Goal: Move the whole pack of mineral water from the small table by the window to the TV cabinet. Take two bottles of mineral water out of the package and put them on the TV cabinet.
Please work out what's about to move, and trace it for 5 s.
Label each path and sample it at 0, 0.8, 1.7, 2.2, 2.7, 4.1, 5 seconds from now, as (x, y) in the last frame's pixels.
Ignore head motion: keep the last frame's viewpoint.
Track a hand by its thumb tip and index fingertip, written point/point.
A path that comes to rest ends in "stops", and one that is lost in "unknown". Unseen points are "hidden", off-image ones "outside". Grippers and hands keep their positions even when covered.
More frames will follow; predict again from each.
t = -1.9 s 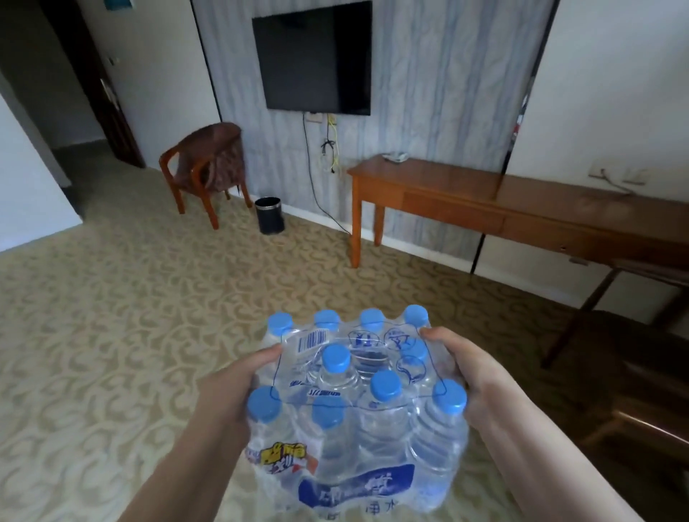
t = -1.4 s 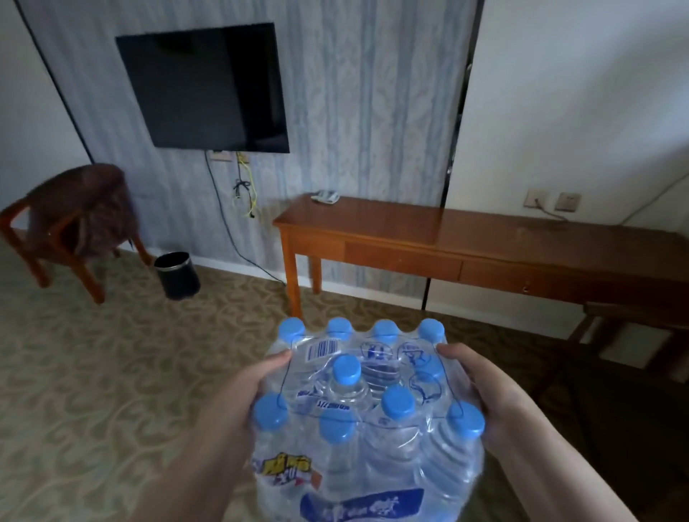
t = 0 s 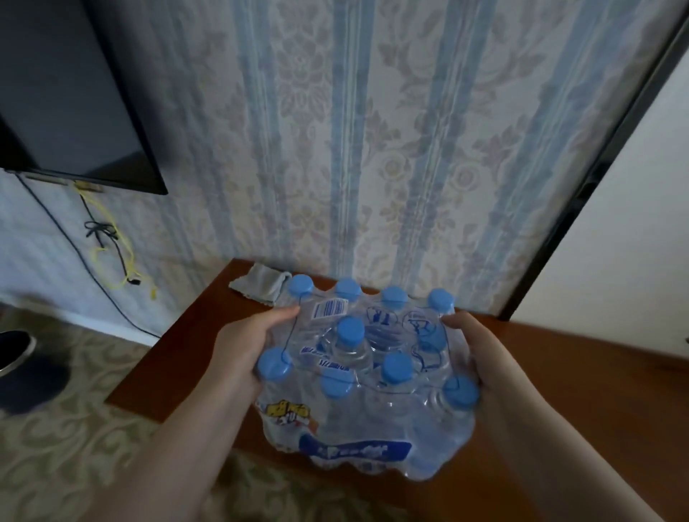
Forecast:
shrink-wrapped pack of water bottles: (366, 377) (326, 321) (322, 326) stops
blue-capped water bottle: hidden hidden (335, 327) (333, 325) (335, 320) (455, 343) (456, 340)
left hand: (306, 310)/(303, 316) (287, 269)/(284, 280) (263, 264)/(258, 258) (316, 288)/(329, 273) (314, 295)/(322, 273) (313, 287)/(310, 270) (297, 285)/(305, 279)
right hand: (433, 319)/(428, 335) (376, 282)/(374, 301) (388, 287)/(400, 284) (316, 294)/(329, 286) (321, 297)/(340, 291) (462, 302)/(482, 312) (302, 291)/(317, 274)

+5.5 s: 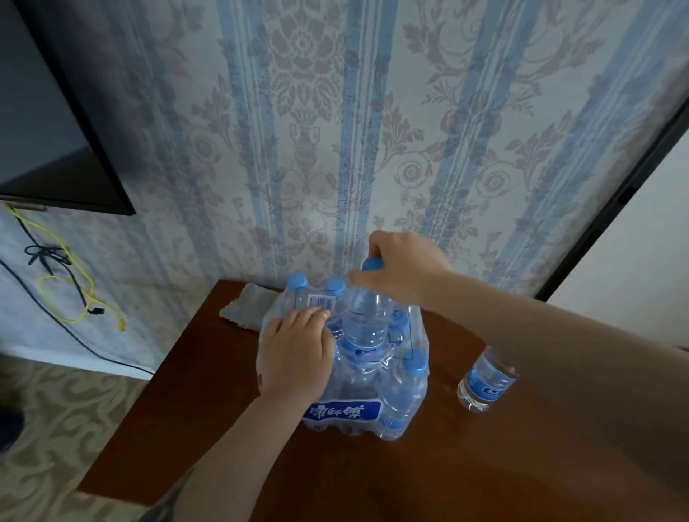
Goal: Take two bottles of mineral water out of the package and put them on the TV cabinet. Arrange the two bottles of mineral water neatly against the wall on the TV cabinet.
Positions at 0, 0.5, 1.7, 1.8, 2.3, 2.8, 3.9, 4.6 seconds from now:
blue-capped water bottle: (366, 314) (376, 289) (646, 427) (644, 432) (625, 419) (640, 359) (587, 306) (582, 303)
left hand: (324, 325)/(326, 315) (325, 324)/(327, 310) (563, 387)/(558, 366) (570, 410)/(559, 389) (560, 454)/(548, 430) (558, 439)/(546, 415) (563, 441)/(527, 401) (554, 451)/(526, 407)
right hand: (349, 271)/(378, 265) (368, 223)/(405, 219) (648, 376)/(684, 378) (643, 386)/(674, 384) (615, 421)/(635, 381) (625, 367)/(656, 340) (575, 309)/(598, 289) (557, 362)/(563, 333)

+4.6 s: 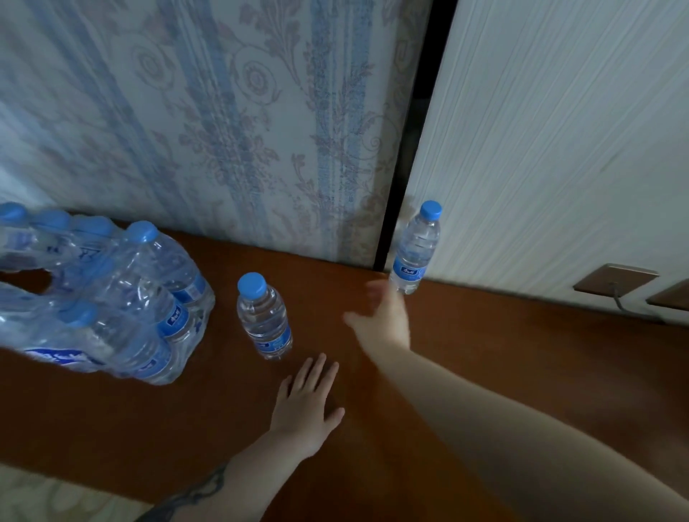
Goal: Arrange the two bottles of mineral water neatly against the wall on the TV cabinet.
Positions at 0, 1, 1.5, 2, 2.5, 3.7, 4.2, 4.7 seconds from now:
blue-capped water bottle: (265, 316) (434, 317) (451, 264) (451, 253) (458, 254) (453, 254) (451, 254) (444, 264)
left hand: (342, 403)/(333, 358) (390, 417)/(387, 369) (406, 398)/(403, 357) (406, 399)/(402, 358) (406, 401)/(403, 358) (405, 400)/(399, 356) (400, 400)/(392, 355) (399, 399)/(392, 355)
right hand: (344, 315)/(369, 283) (432, 307)/(467, 284) (448, 268)/(463, 231) (446, 258)/(468, 218) (455, 207)/(477, 202) (452, 228)/(472, 207) (453, 236)/(470, 213) (416, 234)/(425, 201)

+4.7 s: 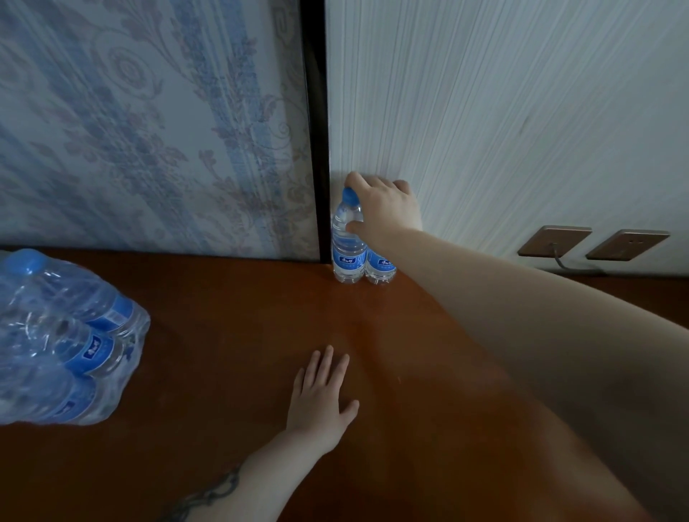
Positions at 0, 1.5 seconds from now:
blue-capped water bottle: (381, 250) (387, 237)
right hand: (349, 222)/(353, 186) (387, 232)/(409, 203)

